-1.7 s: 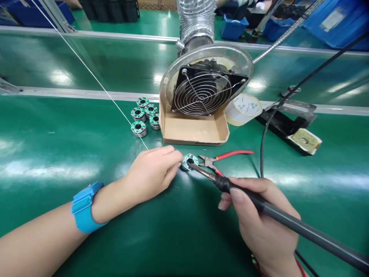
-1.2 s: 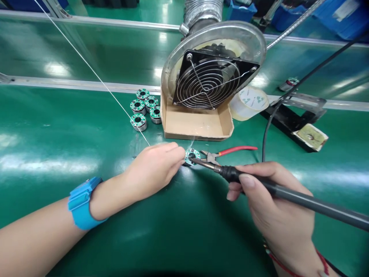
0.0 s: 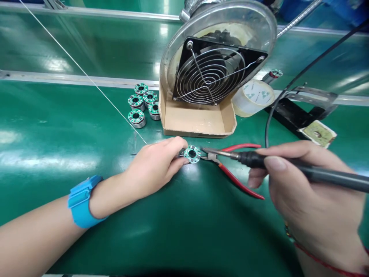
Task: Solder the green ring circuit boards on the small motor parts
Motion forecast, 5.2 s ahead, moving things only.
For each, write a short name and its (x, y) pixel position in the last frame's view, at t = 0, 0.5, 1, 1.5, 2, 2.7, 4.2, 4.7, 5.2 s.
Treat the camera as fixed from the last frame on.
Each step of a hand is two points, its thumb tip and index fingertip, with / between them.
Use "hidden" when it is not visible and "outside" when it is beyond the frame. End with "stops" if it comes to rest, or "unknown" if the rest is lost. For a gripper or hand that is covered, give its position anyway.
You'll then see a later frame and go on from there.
soldering iron: (285, 165) (303, 165) (288, 180) (246, 158) (256, 170) (239, 198) hidden hidden (300, 159)
red-handled cutters: (222, 160) (222, 160) (222, 160) (223, 160) (234, 175) (219, 185) (234, 151) stops
solder wire: (101, 91) (95, 84) stops
motor part with green ring board: (192, 154) (193, 155) (194, 157) (194, 157) (194, 164) (199, 171) (105, 33) (91, 31) (91, 31)
motor part with green ring board: hidden hidden hidden hidden hidden hidden (181, 67) (172, 63) (175, 136)
left hand: (181, 158)/(183, 154) (186, 160)/(194, 152) (184, 161)/(197, 150) (185, 166)/(197, 148) (192, 172)/(185, 160) (203, 177)/(187, 169) (131, 55)/(124, 48) (178, 64)/(175, 62) (182, 150)/(182, 132)
right hand: (261, 151)/(258, 154) (278, 151)/(274, 143) (252, 166)/(249, 165) (219, 177)/(229, 145) (231, 174)/(231, 164) (226, 185)/(214, 174) unknown

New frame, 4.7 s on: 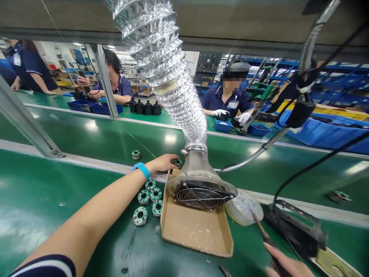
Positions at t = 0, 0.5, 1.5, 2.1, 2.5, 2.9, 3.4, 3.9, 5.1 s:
red-handled cutters: (226, 272) (226, 272) (226, 272) (226, 272) (226, 272) (226, 272) (226, 272) (226, 272) outside
solder wire: (141, 143) (141, 143) (141, 143) (131, 168) (130, 175) (121, 187) (118, 201) stops
motor part with green ring board: (177, 163) (171, 268) outside outside outside outside outside outside outside
left hand: (181, 165)/(180, 161) outside/(179, 257) outside outside outside outside outside outside outside

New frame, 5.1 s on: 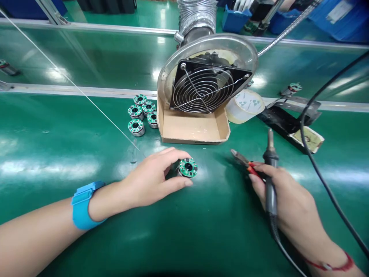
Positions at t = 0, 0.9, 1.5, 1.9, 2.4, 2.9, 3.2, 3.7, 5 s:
soldering iron: (271, 181) (243, 171) (261, 146) (275, 141) (304, 163) (267, 189) (255, 183) (210, 177) (258, 202)
red-handled cutters: (249, 165) (227, 161) (225, 158) stops
solder wire: (86, 96) (86, 96) (86, 96) (86, 96) (86, 96) (86, 96) (86, 96) (86, 96) (108, 95)
motor part with green ring board: (187, 167) (189, 167) (114, 64) (70, 39) stops
motor part with green ring board: (140, 99) (140, 99) (140, 99) (137, 99) (142, 110) (199, 185) (197, 184) (192, 168) (186, 166)
left hand: (189, 180)/(191, 163) (190, 176)/(183, 161) (129, 74)/(123, 71) (128, 109)/(146, 95) (148, 122)/(149, 102) (201, 202)/(203, 187) (200, 202)/(199, 188) (176, 174)/(182, 158) (173, 164)/(186, 153)
right hand: (249, 177)/(250, 168) (226, 164)/(223, 153) (237, 148)/(239, 135) (262, 137)/(258, 122) (279, 154)/(270, 139) (212, 169)/(207, 139) (204, 167)/(201, 141) (193, 172)/(190, 151) (229, 187)/(231, 186)

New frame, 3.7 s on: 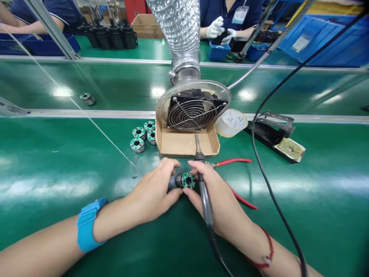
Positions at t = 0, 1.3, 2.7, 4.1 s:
soldering iron: (204, 189) (243, 209) (271, 169) (236, 199)
red-handled cutters: (222, 169) (222, 169) (222, 169) (212, 195)
solder wire: (92, 122) (117, 125) (102, 120) (102, 120)
left hand: (174, 187)/(179, 172) (170, 178)/(181, 167) (178, 186)/(184, 169) (185, 194)/(176, 180)
right hand: (189, 185)/(185, 165) (219, 197)/(221, 196) (242, 156)/(245, 144) (222, 202)/(217, 192)

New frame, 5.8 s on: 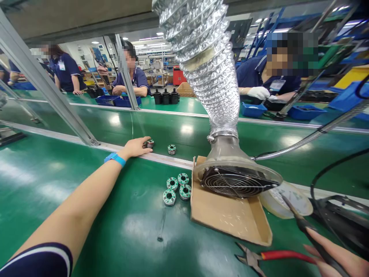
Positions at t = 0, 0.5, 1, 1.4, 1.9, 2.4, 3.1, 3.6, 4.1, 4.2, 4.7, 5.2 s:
solder wire: (132, 123) (132, 123) (132, 123) (132, 123) (132, 123) (132, 123) (140, 162) (148, 168) (154, 181) stops
motor part with green ring board: hidden (147, 177) (155, 201) outside outside (224, 271) (224, 269) (224, 268) (224, 266) stops
motor part with green ring board: (149, 144) (155, 174) stops
left hand: (150, 147)/(149, 140) (155, 182)/(155, 165) (158, 211)/(163, 190) outside outside outside/(207, 226) (201, 257)/(207, 269) (201, 259)/(205, 274) (211, 270)/(221, 258) (211, 268)/(220, 259) (211, 267)/(219, 255) (210, 265)/(224, 259)

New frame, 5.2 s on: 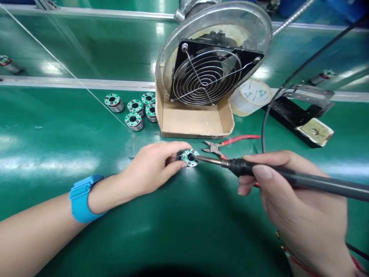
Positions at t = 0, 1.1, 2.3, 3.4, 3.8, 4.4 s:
soldering iron: (280, 175) (258, 155) (267, 162) (272, 179) (276, 190) (275, 185)
red-handled cutters: (222, 150) (225, 152) (233, 148) (232, 144) stops
motor part with green ring board: (190, 157) (189, 161) (187, 160) (192, 164) stops
left hand: (180, 161)/(192, 153) (181, 165)/(199, 153) (189, 170)/(184, 156) (186, 171)/(198, 155) stops
right hand: (252, 161)/(243, 163) (228, 170)/(241, 140) (237, 161)/(240, 145) unknown

